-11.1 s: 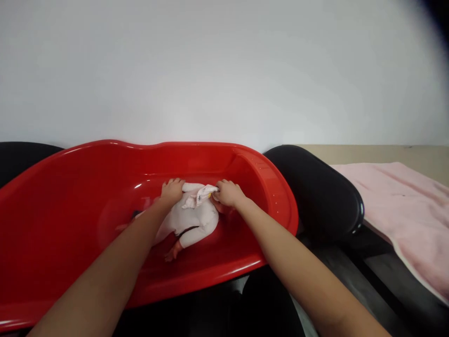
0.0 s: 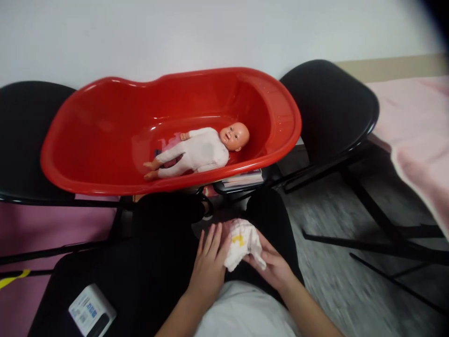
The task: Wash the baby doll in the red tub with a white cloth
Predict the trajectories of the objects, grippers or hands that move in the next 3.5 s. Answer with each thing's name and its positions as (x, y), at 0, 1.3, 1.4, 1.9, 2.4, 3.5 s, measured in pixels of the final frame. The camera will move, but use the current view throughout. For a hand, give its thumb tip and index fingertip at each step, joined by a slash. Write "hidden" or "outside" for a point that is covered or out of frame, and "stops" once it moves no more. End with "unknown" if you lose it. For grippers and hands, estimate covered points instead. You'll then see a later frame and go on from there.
white patterned cloth: (242, 243) (202, 248) (183, 231) (200, 211) (148, 181) (184, 180)
right hand: (263, 251)/(248, 226) (246, 238)/(232, 228) (266, 219)/(234, 194) (230, 220)/(221, 216) (243, 126)/(221, 124) (231, 179)/(225, 179)

